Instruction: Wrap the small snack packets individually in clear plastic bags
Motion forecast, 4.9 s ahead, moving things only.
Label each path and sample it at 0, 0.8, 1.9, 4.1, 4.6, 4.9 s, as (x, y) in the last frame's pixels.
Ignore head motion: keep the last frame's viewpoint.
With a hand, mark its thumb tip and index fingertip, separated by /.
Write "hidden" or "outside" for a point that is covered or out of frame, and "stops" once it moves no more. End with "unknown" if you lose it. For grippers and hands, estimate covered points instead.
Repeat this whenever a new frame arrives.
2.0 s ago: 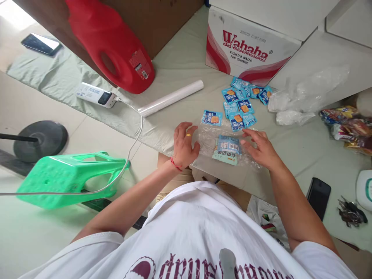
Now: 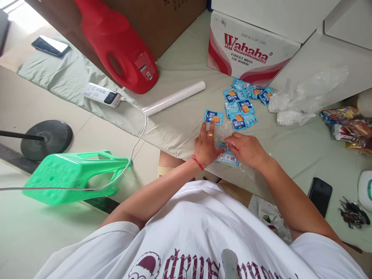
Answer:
green and blue snack packet bundle: (228, 157) (228, 155) (226, 148) (348, 157) (355, 156) (359, 156)
clear plastic bag: (234, 156) (238, 156) (225, 146) (348, 157) (355, 156) (359, 156)
left hand: (225, 146)/(213, 122) (222, 150)/(224, 150) (228, 163)/(230, 154) (203, 136)/(201, 131) (185, 135)/(184, 133) (182, 135)/(184, 134)
right hand: (228, 144)/(225, 145) (226, 163)/(217, 159) (233, 144)/(233, 148) (356, 157)/(335, 158) unknown

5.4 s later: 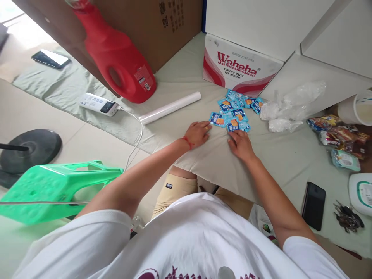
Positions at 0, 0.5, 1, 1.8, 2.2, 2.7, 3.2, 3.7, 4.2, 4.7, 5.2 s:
clear plastic bag: hidden hidden (278, 118) (263, 120) (276, 123) (217, 161) (222, 164) (229, 164) (236, 169) (231, 170) (222, 175)
blue cracker packet: (218, 119) (222, 105) stops
pile of blue cracker packets: (239, 112) (243, 105) stops
folded whitish plastic bag: hidden hidden (271, 114) (258, 124) stops
left hand: (209, 134)/(213, 127) (214, 126)/(218, 121) (217, 125)/(221, 119) (216, 125)/(220, 119) (213, 120)/(215, 116) (221, 160)/(216, 156) (216, 156)/(217, 151) (226, 166)/(225, 165) (216, 153)/(211, 155) (227, 168)/(222, 166) (211, 141)/(206, 147)
right hand: (229, 139)/(227, 133) (239, 128)/(238, 122) (287, 120)/(286, 115) (261, 117)/(260, 112) (283, 114)/(286, 116) (223, 157)/(224, 160) (235, 163)/(236, 164) (233, 164)/(235, 167) (251, 165)/(251, 166) (249, 160)/(247, 161) (243, 171)/(240, 171)

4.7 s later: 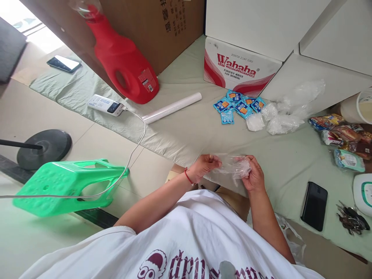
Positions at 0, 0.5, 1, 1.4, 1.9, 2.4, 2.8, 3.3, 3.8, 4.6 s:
clear plastic bag: (230, 168) (220, 172) (222, 170) (230, 168) (230, 168) (270, 144) (240, 154) (236, 161) (233, 169) (228, 164)
left hand: (225, 165)/(220, 163) (209, 139)/(205, 145) (216, 145)/(211, 152) (216, 172)/(216, 169) (218, 165)/(218, 158) (209, 135)/(206, 134) (227, 171)/(227, 174) (220, 158)/(223, 146) (221, 173)/(219, 149) (213, 162)/(209, 148)
right hand: (248, 158)/(245, 160) (241, 169)/(239, 169) (228, 163)/(229, 163) (241, 157)/(242, 160) (247, 157)/(248, 159) (270, 156)/(270, 153) (221, 167)/(216, 163) (230, 211)/(222, 206) (233, 150)/(237, 145) (240, 143)/(235, 142)

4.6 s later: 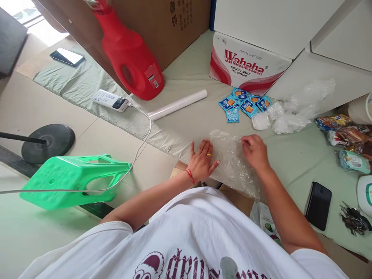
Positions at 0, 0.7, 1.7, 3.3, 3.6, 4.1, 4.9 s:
clear plastic bag: (233, 162) (231, 162) (225, 154) stops
small stack of blue snack packets: (232, 115) (232, 115) (233, 105) (222, 111) (223, 114) (225, 115) (232, 115)
left hand: (219, 160)/(215, 146) (220, 146)/(219, 134) (214, 146)/(216, 135) stops
right hand: (246, 142)/(241, 141) (241, 141)/(237, 140) (240, 94)/(235, 91) (222, 112)/(228, 112) (229, 121)/(228, 122) (230, 123)/(228, 113) (239, 117)/(236, 112)

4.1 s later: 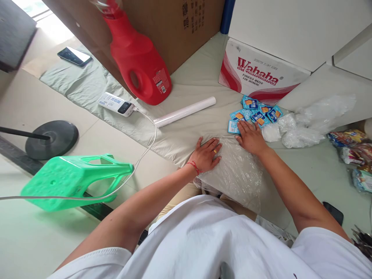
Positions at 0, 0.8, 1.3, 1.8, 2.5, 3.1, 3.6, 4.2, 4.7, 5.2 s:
clear plastic bag: (234, 170) (234, 170) (234, 170) (234, 170) (233, 168) (234, 165) (233, 166) (232, 173) (234, 173) (227, 163)
small stack of blue snack packets: (235, 127) (243, 129) (229, 168) (227, 170) (228, 172) (228, 172) (228, 172) (228, 172) (232, 172) (227, 164)
right hand: (238, 134)/(237, 123) (249, 129)/(246, 123) (235, 164)/(229, 158) (234, 166)/(227, 159) (231, 191)/(229, 178) (225, 179)/(220, 170) (221, 175)/(222, 162) (235, 192)/(230, 189) (241, 168)/(234, 165) (241, 160)/(238, 160)

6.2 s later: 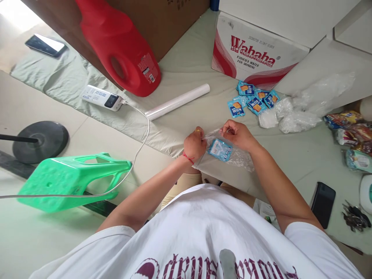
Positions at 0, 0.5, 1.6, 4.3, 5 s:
clear plastic bag: (226, 153) (230, 155) (218, 147) (347, 150) (347, 150)
small stack of blue snack packets: (220, 150) (220, 149) (218, 148) (347, 150) (347, 150)
left hand: (203, 140)/(204, 135) (203, 144)/(206, 143) (219, 166)/(226, 160) (200, 146)/(203, 142) (203, 144)/(205, 141)
right hand: (222, 134)/(223, 134) (211, 165)/(207, 156) (225, 140)/(224, 142) (294, 125)/(293, 123) (295, 134)/(295, 140)

